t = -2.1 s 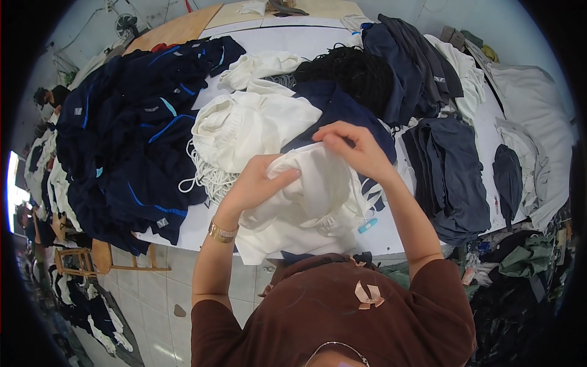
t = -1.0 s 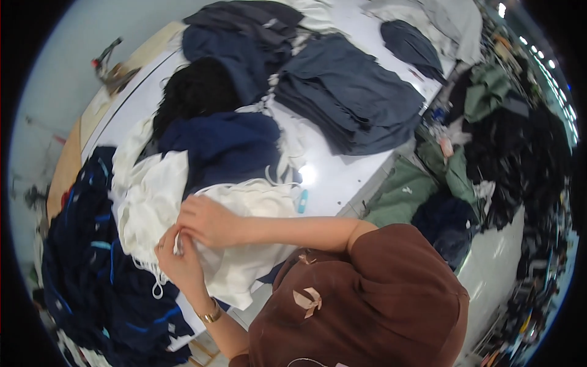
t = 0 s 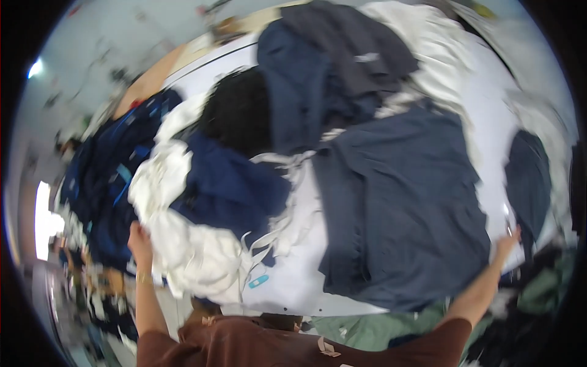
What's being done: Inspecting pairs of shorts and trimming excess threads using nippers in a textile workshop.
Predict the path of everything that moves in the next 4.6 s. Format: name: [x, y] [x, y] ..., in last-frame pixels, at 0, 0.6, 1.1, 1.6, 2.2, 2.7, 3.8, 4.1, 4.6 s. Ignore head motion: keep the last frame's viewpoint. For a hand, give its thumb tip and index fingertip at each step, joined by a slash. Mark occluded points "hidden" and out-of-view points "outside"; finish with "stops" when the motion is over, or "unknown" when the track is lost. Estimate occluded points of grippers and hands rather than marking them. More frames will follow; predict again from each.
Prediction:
white drawstring shorts: [197, 257] [199, 260] [191, 258] [173, 261] [171, 263] [177, 262] [192, 258] [168, 268] [147, 272]
metal thread nippers: [509, 228] [520, 215] [213, 190] [142, 224] [144, 225] [146, 223] [259, 277] [287, 285] [287, 285]
left hand: [140, 228]/[140, 226] [141, 234]/[141, 233] [152, 230]/[152, 228] [153, 222]/[152, 220] [155, 222]/[153, 219] [158, 220]/[158, 218] [169, 248]/[163, 243] [160, 255]/[151, 253] [150, 256]/[138, 250]
right hand: [502, 235]/[515, 228] [510, 206]/[511, 207] [272, 166]/[274, 166] [167, 221]/[176, 211] [169, 224]/[178, 211] [168, 223]/[178, 210] [200, 218]/[198, 205] [143, 233]/[151, 224] [140, 259]/[145, 246]

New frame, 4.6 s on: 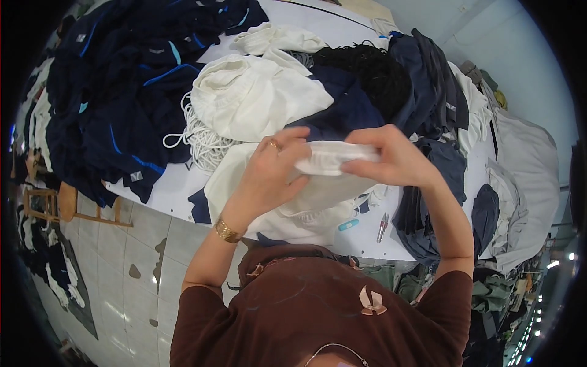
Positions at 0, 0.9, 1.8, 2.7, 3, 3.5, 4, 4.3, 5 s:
white drawstring shorts: [307, 193] [335, 196] [345, 165] [329, 185] [327, 198] [307, 155] [315, 150] [349, 165] [339, 169]
left hand: [301, 171]/[304, 158] [316, 187]/[316, 181] [288, 136]/[284, 116] [306, 176]/[304, 167] [322, 181]/[296, 177] [235, 124]/[222, 129] [232, 93]/[211, 99] [348, 130]/[329, 132] [275, 123]/[274, 104]
right hand: [349, 173]/[347, 158] [393, 169]/[401, 166] [445, 112]/[443, 122] [397, 128]/[398, 141] [352, 151]/[362, 150] [383, 120]/[374, 133] [407, 106]/[406, 114] [402, 103]/[407, 99] [430, 107]/[438, 108]

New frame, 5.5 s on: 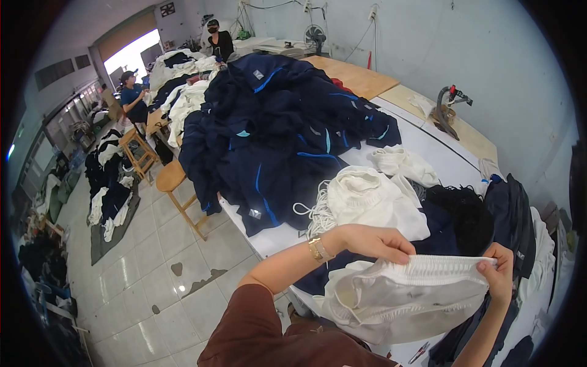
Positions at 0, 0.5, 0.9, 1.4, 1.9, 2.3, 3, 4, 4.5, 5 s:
white drawstring shorts: [404, 298] [385, 310] [385, 303] [382, 264] [378, 309] [373, 309] [383, 300] [395, 293] [392, 297] [382, 310]
left hand: [408, 265]/[410, 269] [411, 287]/[400, 283] [412, 284]/[404, 278] [368, 212]/[356, 213] [424, 303]/[417, 291] [404, 307]/[391, 302] [399, 294]/[397, 293] [393, 258]/[390, 251] [400, 247]/[404, 232] [405, 298]/[398, 291]
right hand: [478, 264]/[484, 267] [427, 295]/[438, 271] [405, 282]/[421, 251] [449, 284]/[452, 272] [438, 289]/[440, 293] [428, 299]/[429, 288] [438, 292]/[440, 293] [449, 283]/[452, 275] [450, 289]/[455, 282] [425, 293]/[426, 277]

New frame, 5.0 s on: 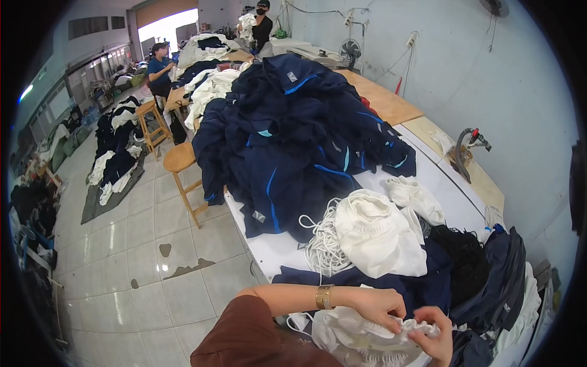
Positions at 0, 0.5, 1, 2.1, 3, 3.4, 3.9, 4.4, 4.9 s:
white drawstring shorts: [367, 339] [384, 320] [392, 285] [415, 335] [383, 343] [383, 339] [377, 343] [384, 344] [378, 343]
left hand: [393, 333]/[387, 324] [403, 289]/[404, 282] [391, 218]/[382, 211] [399, 301]/[407, 305] [395, 342]/[391, 335] [388, 335]/[378, 333] [400, 340]/[387, 335] [393, 337]/[383, 332] [396, 343]/[389, 334]
right hand: [412, 331]/[417, 316] [438, 297]/[459, 267] [442, 324]/[459, 295] [469, 326]/[474, 327] [402, 351]/[415, 316] [415, 346]/[424, 343] [406, 351]/[411, 332] [410, 353]/[418, 348] [401, 353]/[415, 343]

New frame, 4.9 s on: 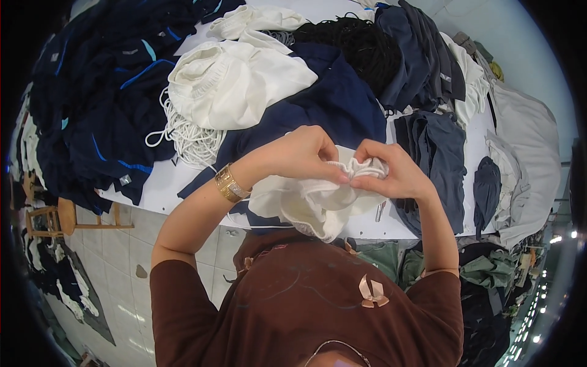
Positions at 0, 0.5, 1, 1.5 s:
white drawstring shorts: [316, 195] [311, 158] [338, 173] [328, 183]
left hand: [337, 180]/[321, 174] [230, 122]/[214, 121] [312, 156]/[307, 156] [333, 149]/[334, 158]
right hand: [353, 189]/[361, 166] [425, 153]/[426, 131] [380, 139]/[377, 123] [368, 140]/[364, 132]

